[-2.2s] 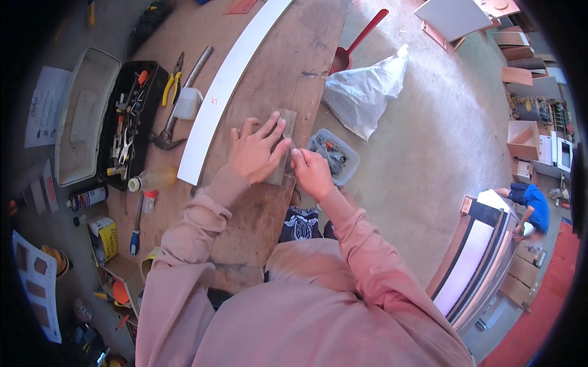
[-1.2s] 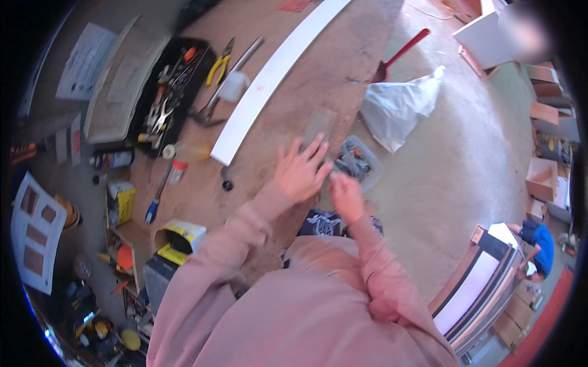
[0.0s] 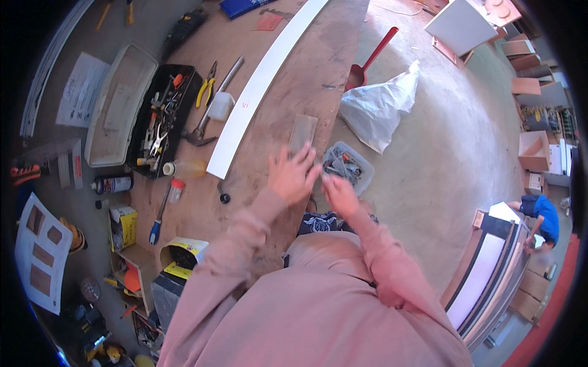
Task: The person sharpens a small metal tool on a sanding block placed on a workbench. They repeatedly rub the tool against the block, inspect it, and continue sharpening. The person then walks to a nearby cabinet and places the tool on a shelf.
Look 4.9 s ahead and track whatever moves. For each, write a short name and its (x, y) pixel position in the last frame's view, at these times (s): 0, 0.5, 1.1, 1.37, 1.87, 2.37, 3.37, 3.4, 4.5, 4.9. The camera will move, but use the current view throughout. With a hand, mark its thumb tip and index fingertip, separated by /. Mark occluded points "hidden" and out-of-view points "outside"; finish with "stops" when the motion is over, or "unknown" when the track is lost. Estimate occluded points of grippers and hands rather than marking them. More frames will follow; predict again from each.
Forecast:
small flat dark metal blade: (321, 172) (358, 175) (368, 205) (373, 204) (358, 204) (343, 208) (316, 159) (316, 157) (327, 176) (322, 161)
left hand: (318, 169)/(310, 153) (344, 165)/(336, 150) (350, 187)/(354, 188) (329, 178)/(359, 194) (322, 181)/(338, 195) (320, 190)/(326, 186) (313, 175)/(308, 151) (313, 171)/(308, 148) (317, 181)/(314, 166) (319, 164)/(313, 153)
right hand: (324, 176)/(323, 191) (368, 193)/(371, 180) (367, 211)/(371, 204) (372, 208)/(375, 198) (363, 206)/(365, 195) (345, 218)/(345, 205) (326, 177)/(318, 157) (326, 174)/(318, 155) (336, 174)/(323, 161) (335, 169)/(321, 157)

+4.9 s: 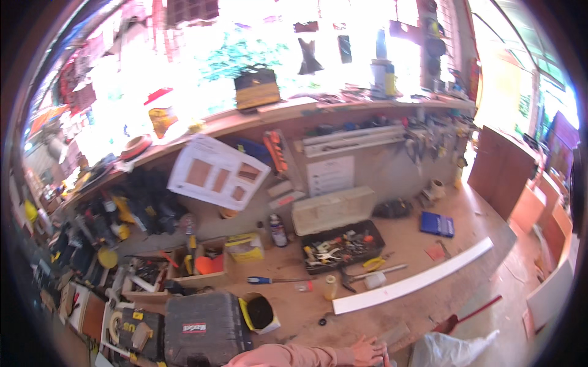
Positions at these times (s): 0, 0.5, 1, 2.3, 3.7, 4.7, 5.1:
left hand: (382, 356)/(384, 349) (386, 352)/(388, 342) (374, 356)/(384, 343) (379, 366)/(392, 341) stops
right hand: (388, 366)/(389, 353) (388, 354)/(390, 343) (385, 357)/(387, 344) (391, 354)/(395, 342) stops

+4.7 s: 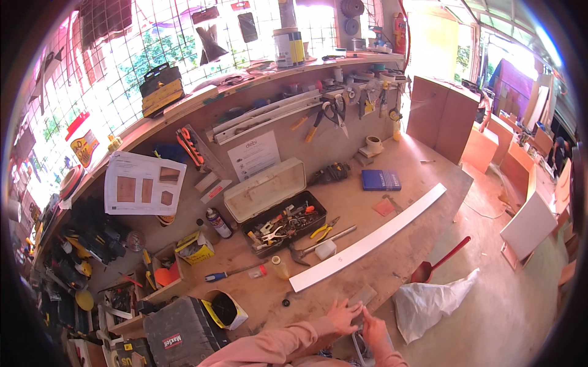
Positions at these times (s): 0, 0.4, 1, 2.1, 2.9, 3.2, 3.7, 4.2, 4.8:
small flat dark metal blade: (363, 314) (361, 317) (362, 312) (372, 303) (385, 319) (382, 323) (380, 331) (381, 336) (378, 342)
left hand: (356, 324)/(362, 304) (356, 324)/(361, 304) (354, 328)/(358, 307) (368, 316)/(370, 293) (380, 302)/(378, 302) (375, 304)/(376, 308) (367, 313)/(375, 325) (375, 329)/(378, 330) (375, 331)/(375, 321)
right hand: (367, 317)/(365, 304) (365, 315)/(362, 303) (363, 319)/(363, 304) (374, 308)/(373, 294) (381, 324)/(387, 311) (378, 328)/(384, 318) (381, 336)/(386, 328) (379, 341)/(385, 332) (369, 346)/(381, 334)

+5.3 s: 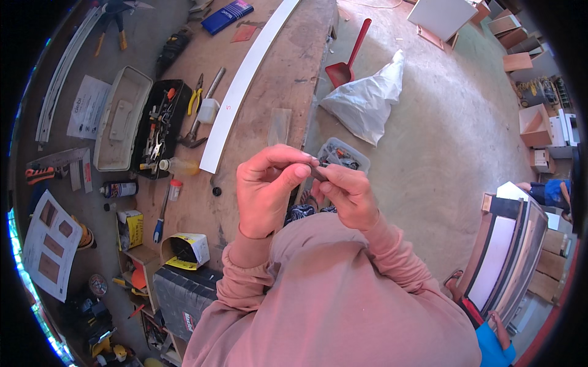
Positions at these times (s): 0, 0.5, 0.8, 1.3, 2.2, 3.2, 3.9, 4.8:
small flat dark metal blade: (318, 173) (322, 189) (323, 187) (309, 189) (297, 147) (295, 137) (296, 145) (296, 127)
left hand: (306, 170)/(304, 158) (318, 204)/(313, 190) (320, 197)/(315, 184) (280, 163)/(286, 158) (299, 160)/(284, 139) (296, 149)/(283, 129) (294, 157)/(285, 133) (291, 149)/(283, 126)
right hand: (320, 184)/(307, 169) (320, 191)/(310, 172) (319, 190)/(309, 172) (315, 195)/(300, 182) (307, 154)/(295, 140) (305, 143)/(290, 128) (304, 150)/(291, 134) (303, 140)/(292, 126)

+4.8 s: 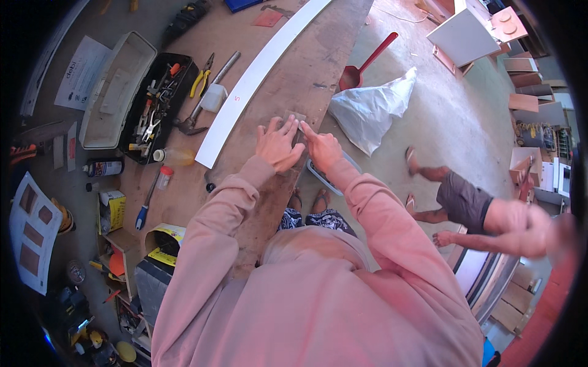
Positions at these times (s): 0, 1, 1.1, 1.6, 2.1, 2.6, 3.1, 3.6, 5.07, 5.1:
small flat dark metal blade: (304, 132) (323, 207) (320, 207) (328, 217) (330, 214) (308, 205) (301, 168) (302, 147) (302, 137) (302, 140)
left hand: (296, 156)/(292, 130) (311, 195)/(317, 189) (304, 194)/(314, 190) (314, 228)/(315, 221) (315, 229)/(318, 221) (290, 195)/(285, 179) (285, 168)/(277, 154) (296, 161)/(289, 140) (298, 161)/(291, 132) (297, 165)/(290, 136)
right hand: (308, 147)/(300, 130) (329, 210)/(306, 209) (327, 211)/(305, 208) (324, 210)/(309, 203) (324, 207)/(311, 200) (309, 214)/(301, 198) (311, 183)/(305, 164) (312, 159)/(303, 143) stops

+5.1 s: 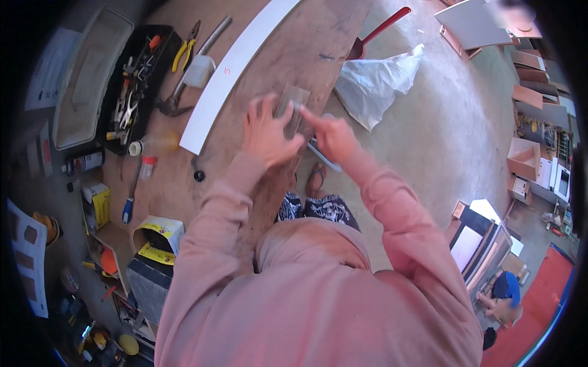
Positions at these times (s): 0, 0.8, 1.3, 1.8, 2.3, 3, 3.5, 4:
small flat dark metal blade: (304, 116) (304, 96) (347, 161) (353, 190) (360, 221) (364, 224) (332, 204) (321, 185)
left hand: (298, 145)/(291, 112) (289, 115)/(285, 85) (345, 153)/(338, 123) (338, 169)/(345, 163) (343, 235)/(353, 232) (354, 245)/(362, 240) (320, 206)/(321, 203) (301, 161)/(305, 152)
right hand: (318, 139)/(300, 118) (315, 109)/(303, 91) (352, 169)/(336, 136) (360, 204)/(342, 173) (352, 214)/(342, 202) (351, 217)/(341, 209) (338, 205)/(324, 193) (326, 179)/(311, 183)

